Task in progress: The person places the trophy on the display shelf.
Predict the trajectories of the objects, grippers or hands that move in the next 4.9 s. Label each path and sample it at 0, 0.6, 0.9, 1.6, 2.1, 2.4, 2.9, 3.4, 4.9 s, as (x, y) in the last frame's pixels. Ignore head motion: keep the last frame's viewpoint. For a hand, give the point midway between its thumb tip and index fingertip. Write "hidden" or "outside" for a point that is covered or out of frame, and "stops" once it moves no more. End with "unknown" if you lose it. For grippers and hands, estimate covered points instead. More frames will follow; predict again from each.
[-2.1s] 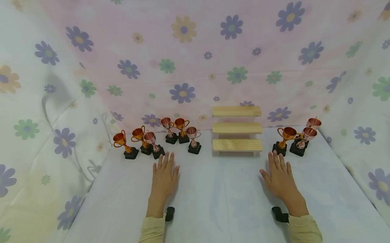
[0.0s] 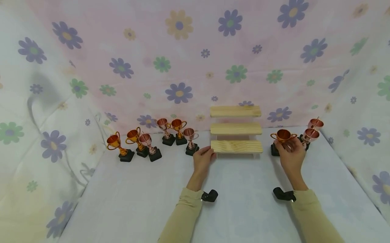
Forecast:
gold trophy cup: (281, 141) (278, 135) (269, 125) (234, 102) (220, 98) stops
right hand: (275, 139) (274, 133) (264, 123) (229, 100) (215, 94) (215, 93) (214, 94) (218, 95) (330, 133)

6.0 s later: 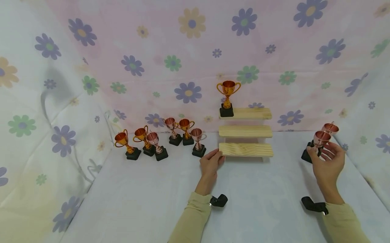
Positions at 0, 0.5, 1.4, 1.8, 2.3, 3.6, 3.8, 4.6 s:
rose-pink trophy cup: (316, 145) (314, 144) (313, 144) (315, 148) (314, 149) (276, 128) (272, 119) (254, 97)
right hand: (315, 144) (312, 141) (313, 137) (314, 141) (312, 141) (277, 120) (273, 111) (255, 88)

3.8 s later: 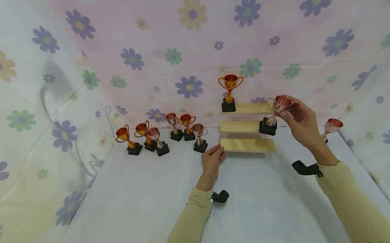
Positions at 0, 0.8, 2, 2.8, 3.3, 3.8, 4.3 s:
rose-pink trophy cup: (275, 114) (257, 92) (249, 92) stops
right hand: (277, 106) (258, 82) (248, 84) (275, 80) (321, 97) (339, 125) (326, 128)

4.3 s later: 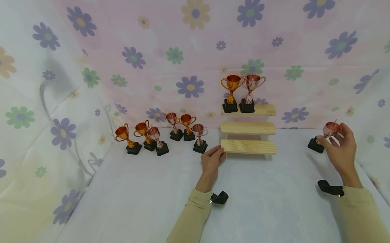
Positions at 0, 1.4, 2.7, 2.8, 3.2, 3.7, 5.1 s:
rose-pink trophy cup: (325, 136) (302, 133) (274, 92) (274, 93) (272, 94) stops
right hand: (326, 130) (301, 128) (276, 82) (275, 83) (272, 84) (269, 84) (275, 136)

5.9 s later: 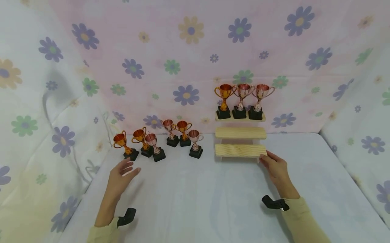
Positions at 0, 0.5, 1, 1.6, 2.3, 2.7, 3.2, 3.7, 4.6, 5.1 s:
gold trophy cup: (143, 142) (143, 142) (143, 142) (143, 142) (143, 142) (143, 142) (142, 142) (141, 141) (131, 142) (128, 142)
left hand: (132, 163) (138, 142) (136, 140) (133, 141) (129, 137) (130, 137) (132, 136) (133, 135) (122, 136) (120, 136)

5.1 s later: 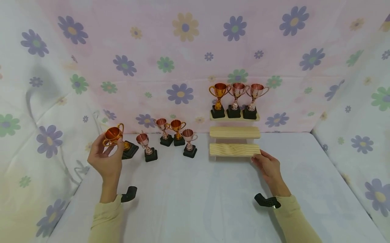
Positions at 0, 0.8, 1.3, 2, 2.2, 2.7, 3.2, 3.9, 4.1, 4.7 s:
gold trophy cup: (120, 142) (136, 148) (155, 152) (210, 141) (221, 134) (232, 122) (250, 121) (257, 120) stops
left hand: (111, 136) (127, 141) (145, 143) (203, 136) (216, 127) (228, 113) (246, 111) (253, 109) (254, 109) (248, 111)

